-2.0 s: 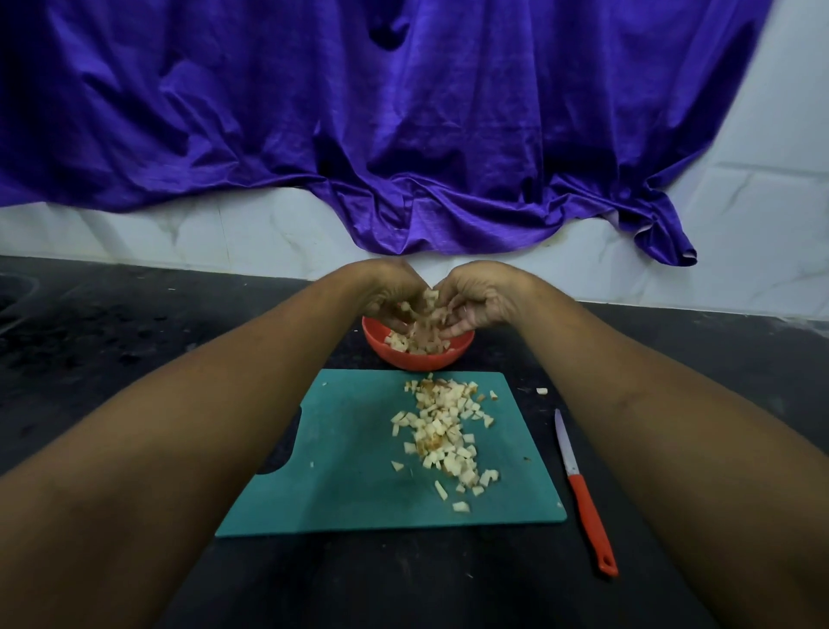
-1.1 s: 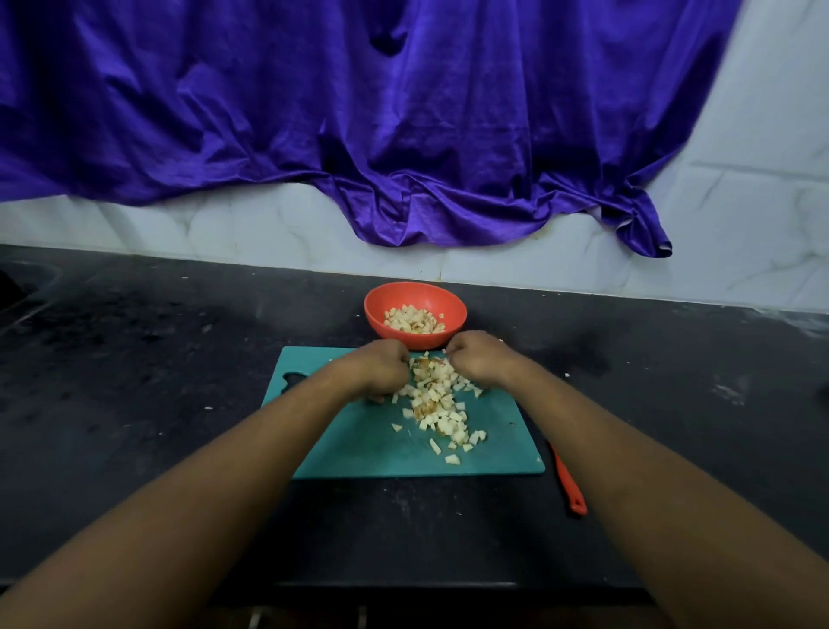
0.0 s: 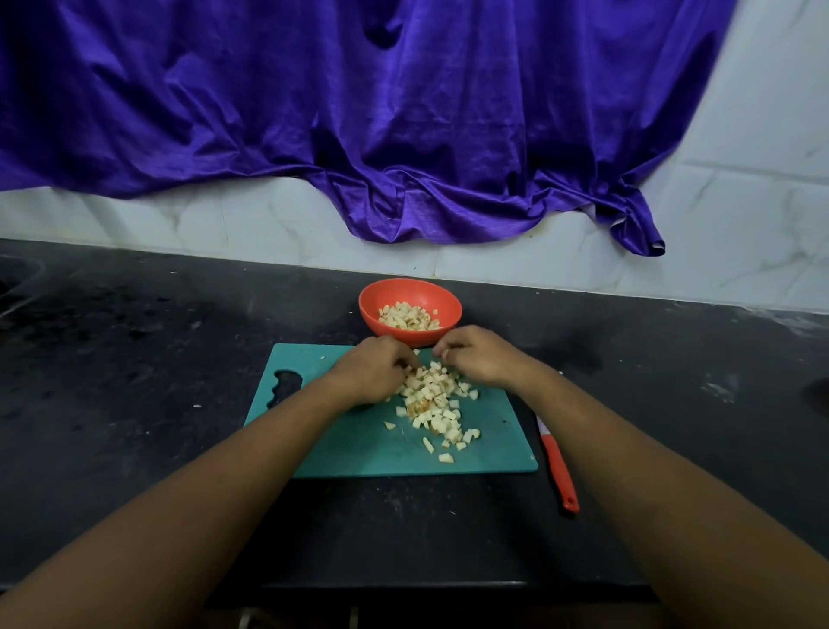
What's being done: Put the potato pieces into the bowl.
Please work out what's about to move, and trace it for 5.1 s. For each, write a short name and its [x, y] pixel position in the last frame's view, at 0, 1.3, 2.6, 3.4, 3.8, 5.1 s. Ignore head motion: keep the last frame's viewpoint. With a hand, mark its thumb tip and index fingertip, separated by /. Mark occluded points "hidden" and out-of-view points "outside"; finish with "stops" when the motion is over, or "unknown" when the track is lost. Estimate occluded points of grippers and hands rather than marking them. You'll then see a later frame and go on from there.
diced potato pieces: [431, 392] [424, 344] [428, 409] [422, 397] [415, 395] [434, 363]
left hand: [394, 370]/[420, 367] [413, 368]/[422, 342] [410, 339]/[417, 321] [411, 424]/[400, 366] [401, 417]/[413, 381] [427, 340]/[440, 334]
right hand: [447, 354]/[430, 360] [429, 369]/[419, 355] [425, 299]/[427, 299] [439, 412]/[442, 366] [425, 418]/[423, 399] [441, 347]/[414, 336]

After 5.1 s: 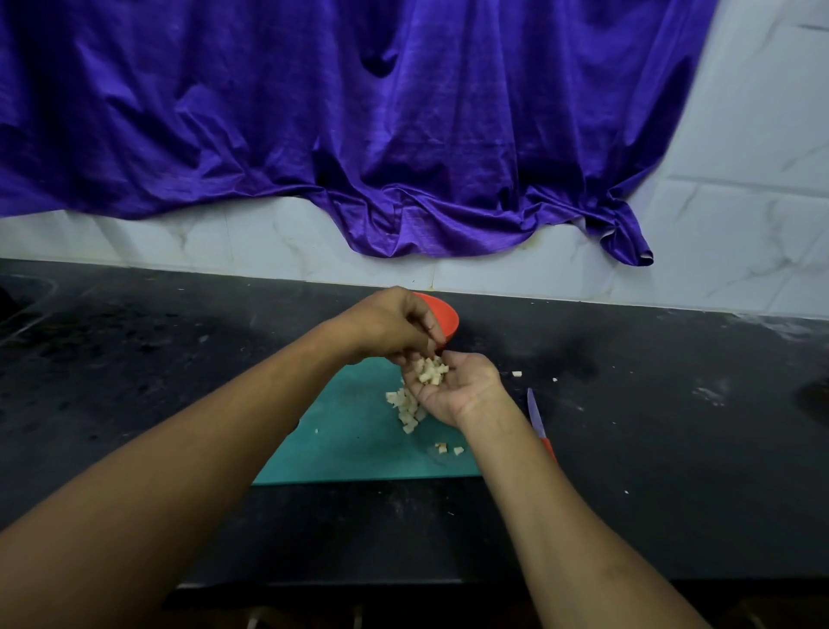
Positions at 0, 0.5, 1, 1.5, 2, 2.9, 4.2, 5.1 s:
diced potato pieces: [431, 371] [443, 288] [403, 328] [403, 328] [413, 399] [413, 402] [403, 398] [396, 399]
left hand: [425, 349]/[437, 343] [381, 376]/[386, 371] [386, 374]/[388, 372] [385, 371]/[400, 355] [396, 368]/[405, 358] [383, 379]/[405, 376] [368, 369]/[385, 356] [353, 354]/[367, 344]
right hand: [438, 356]/[412, 346] [447, 272]/[429, 269] [401, 297]/[397, 301] [447, 360]/[434, 354] [428, 365]/[412, 361] [474, 366]/[458, 371] [414, 395]/[423, 371] [372, 397]/[389, 397]

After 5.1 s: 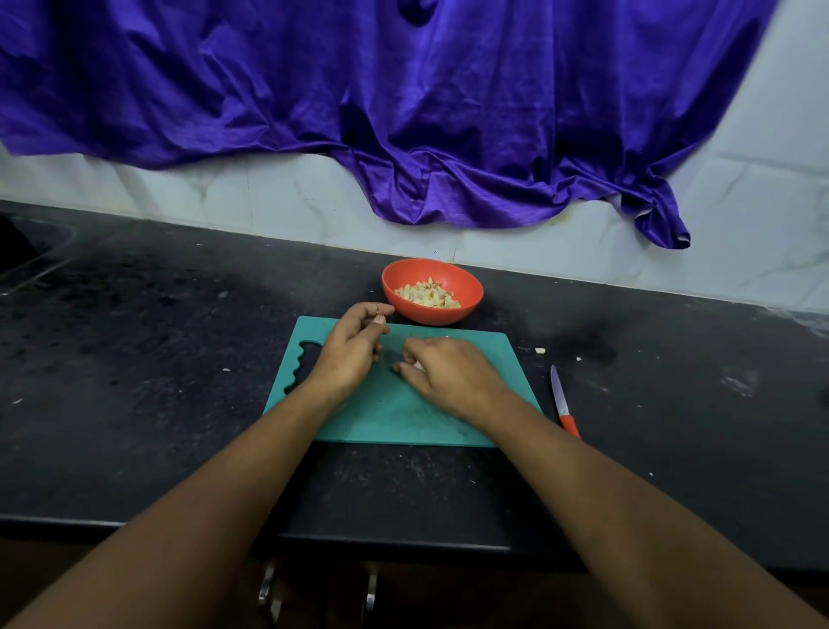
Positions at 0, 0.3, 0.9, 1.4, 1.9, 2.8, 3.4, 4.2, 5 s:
diced potato pieces: [418, 366] [470, 334] [486, 289] [426, 288] [426, 288] [439, 383] [456, 370] [486, 270] [430, 378]
left hand: [377, 317]/[392, 308] [380, 317]/[395, 308] [384, 318]/[397, 310] [388, 320]/[399, 311] [410, 342]/[413, 328] [431, 393]/[434, 375] [435, 366]/[443, 356] [415, 360]/[417, 355] [420, 376]/[419, 355]
right hand: [395, 362]/[412, 363] [456, 295]/[460, 319] [477, 272]/[479, 275] [446, 243]/[433, 248] [469, 320]/[461, 320] [444, 400]/[436, 370] [441, 369]/[434, 361] [483, 239]/[481, 249] [452, 264]/[439, 253]

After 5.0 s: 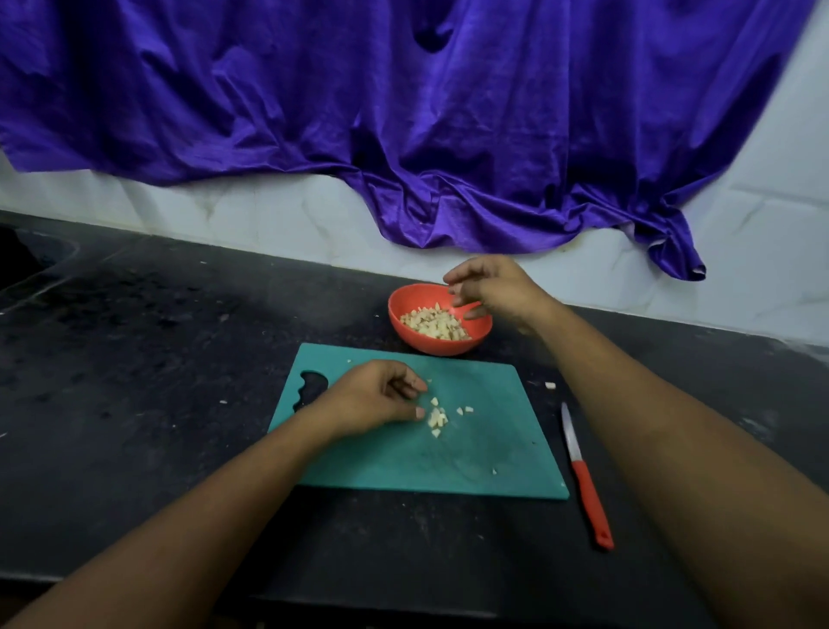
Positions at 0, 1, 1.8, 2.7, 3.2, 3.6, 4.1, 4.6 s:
diced potato pieces: [437, 416] [442, 408] [460, 399] [458, 399] [487, 396] [486, 407] [462, 412] [438, 403]
left hand: [426, 415]/[426, 391] [431, 416]/[440, 402] [454, 389]/[459, 378] [436, 404]/[435, 399] [434, 403]/[434, 398] [403, 397]/[401, 397] [411, 415]/[408, 415] [408, 410]/[412, 414]
right hand: [462, 295]/[448, 283] [456, 413]/[450, 401] [459, 385]/[440, 383] [438, 410]/[446, 405] [482, 386]/[487, 389] [459, 382]/[460, 392] [442, 420]/[451, 417] [422, 419]/[438, 422]

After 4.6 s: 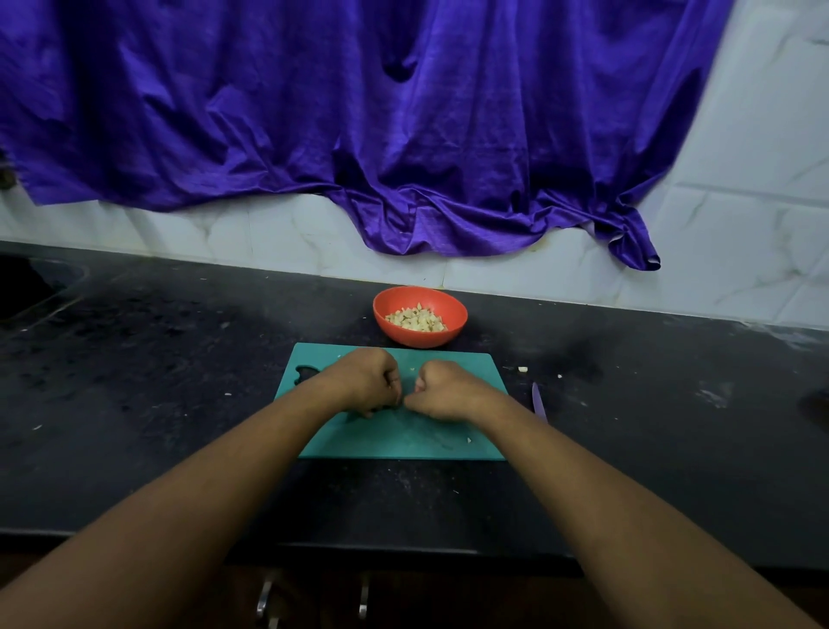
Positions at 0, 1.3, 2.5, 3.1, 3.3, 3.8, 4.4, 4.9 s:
diced potato pieces: [420, 388] [433, 381] [435, 342] [417, 319] stops
left hand: [392, 393]/[395, 396] [424, 356]/[427, 354] [408, 317]/[413, 315] [395, 339]/[402, 340] [392, 366]/[394, 357] [401, 370]/[394, 374] [416, 376]/[411, 374] [399, 346]/[401, 343]
right hand: [404, 401]/[419, 403] [431, 369]/[413, 360] [421, 318]/[413, 317] [450, 233]/[419, 273] [441, 265]/[434, 274] [473, 434]/[468, 423] [447, 390]/[443, 386] [406, 354]/[399, 347]

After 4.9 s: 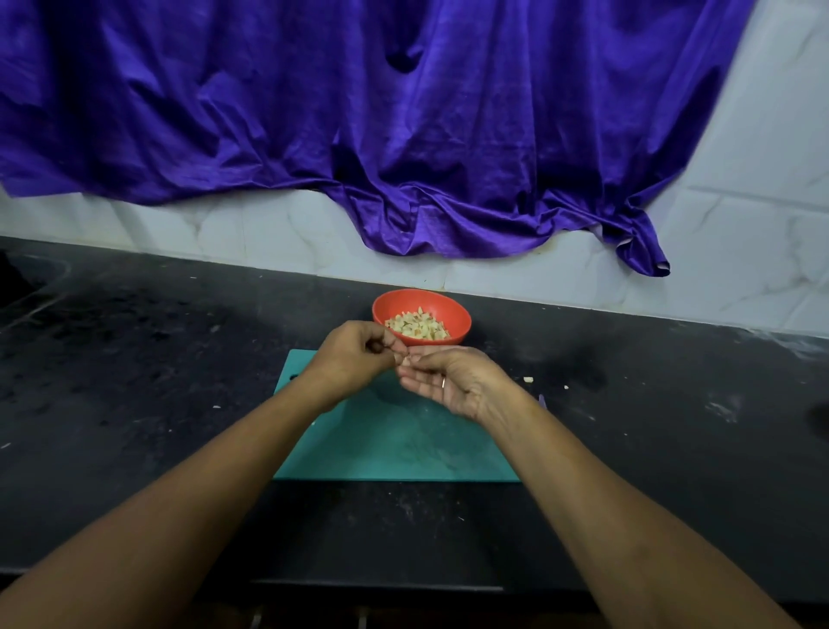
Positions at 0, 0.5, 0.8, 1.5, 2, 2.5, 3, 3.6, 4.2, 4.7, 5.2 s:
small potato cube: [528, 379] [528, 379] [528, 379] [528, 379] [528, 379] [528, 379] [445, 377] [324, 374] [259, 408] stops
left hand: [400, 358]/[403, 355] [391, 364]/[395, 362] [394, 371]/[398, 371] [425, 337]/[421, 345] [447, 375]/[455, 362] [437, 387]/[439, 380] [435, 381]/[437, 375] [318, 376]/[314, 374] [211, 393]/[222, 389] [342, 389]/[337, 370] [382, 414]/[362, 371]
right hand: [408, 366]/[401, 358] [444, 269]/[435, 267] [434, 299]/[419, 294] [569, 335]/[558, 332] [551, 373]/[539, 368] [539, 374]/[527, 371] [520, 370]/[512, 371] [327, 382]/[323, 375] [285, 378]/[272, 376] [429, 384]/[429, 371] [481, 426]/[483, 413]

